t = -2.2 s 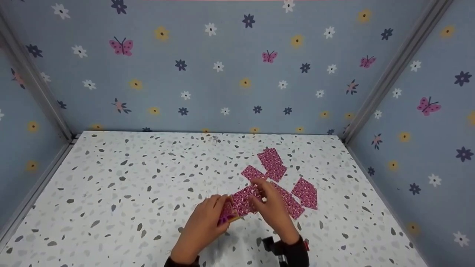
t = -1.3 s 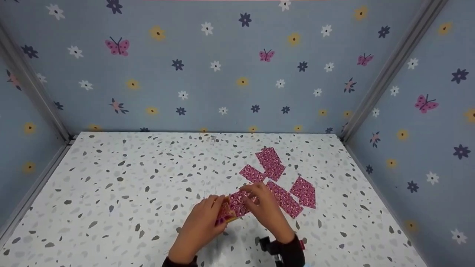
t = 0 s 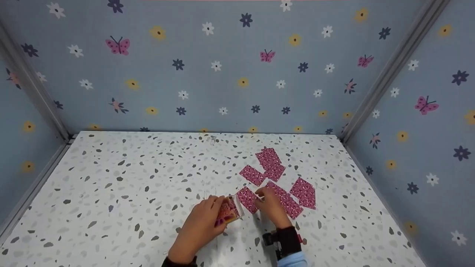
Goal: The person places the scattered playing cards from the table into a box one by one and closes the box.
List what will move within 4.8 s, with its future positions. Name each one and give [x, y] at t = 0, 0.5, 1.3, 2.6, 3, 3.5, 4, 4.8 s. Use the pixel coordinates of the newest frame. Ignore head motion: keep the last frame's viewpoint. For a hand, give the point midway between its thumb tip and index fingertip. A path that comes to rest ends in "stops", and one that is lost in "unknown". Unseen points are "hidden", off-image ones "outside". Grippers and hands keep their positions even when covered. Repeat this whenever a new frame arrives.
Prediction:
pink patterned playing card: [249, 200] [248, 199] [249, 200] [254, 193] [254, 188] [250, 193] [244, 203] [243, 203]
right hand: [250, 195] [249, 198] [252, 201] [254, 186] [255, 181] [248, 184] [243, 193] [239, 192]

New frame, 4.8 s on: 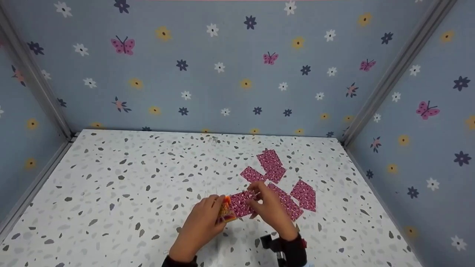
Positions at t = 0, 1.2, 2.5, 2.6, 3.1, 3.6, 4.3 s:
right hand: [240, 192] [234, 195] [269, 192] [272, 190] [275, 191] [275, 194] [271, 191]

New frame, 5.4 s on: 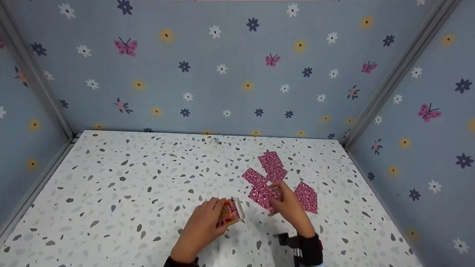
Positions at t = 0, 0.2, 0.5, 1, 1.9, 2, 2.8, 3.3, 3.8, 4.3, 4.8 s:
pink patterned playing card: [263, 197] [264, 196] [262, 197] [256, 199] [248, 207] [248, 207] [244, 211] [240, 212] hidden hidden hidden
right hand: [264, 189] [265, 189] [262, 188] [259, 187] [248, 195] [246, 195] [241, 198] [237, 201] [243, 195] [266, 199] [277, 201]

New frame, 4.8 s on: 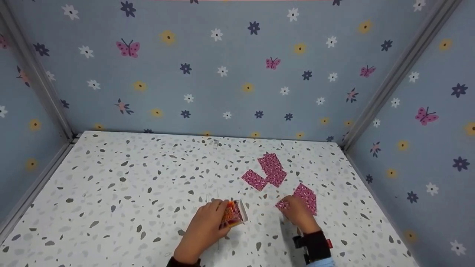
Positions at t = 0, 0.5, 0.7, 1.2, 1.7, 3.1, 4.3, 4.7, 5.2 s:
pink patterned playing card: [284, 207] [284, 207] [284, 207] [283, 211] [281, 213] [273, 213] [263, 202] [260, 200] [255, 206]
right hand: [277, 203] [283, 206] [283, 207] [281, 212] [279, 211] [272, 197] [264, 187] [259, 188] [254, 193]

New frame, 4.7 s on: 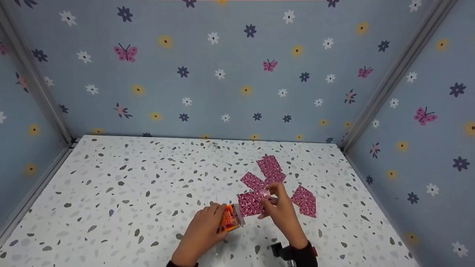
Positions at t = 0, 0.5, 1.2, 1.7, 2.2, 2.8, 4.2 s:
pink patterned playing card: [253, 203] [248, 209] [244, 211] [239, 213] [236, 216] hidden hidden
right hand: [257, 191] [252, 195] [244, 198] [237, 201] [234, 202] [253, 199] [300, 197]

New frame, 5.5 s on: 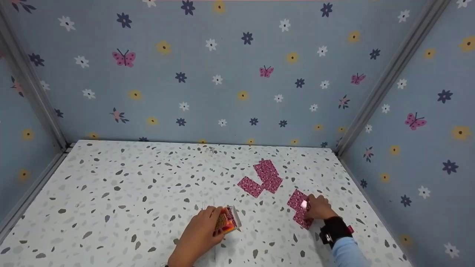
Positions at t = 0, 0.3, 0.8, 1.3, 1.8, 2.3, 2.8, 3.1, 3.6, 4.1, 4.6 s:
pink patterned playing card: [304, 214] [303, 217] [292, 213] [271, 208] [253, 206] [245, 212] [244, 214] [242, 215] [240, 217] [236, 219] [235, 220]
right hand: [300, 206] [301, 207] [292, 199] [269, 194] [256, 193] [246, 200] [243, 202] [242, 200] [236, 206] [232, 208] [231, 209]

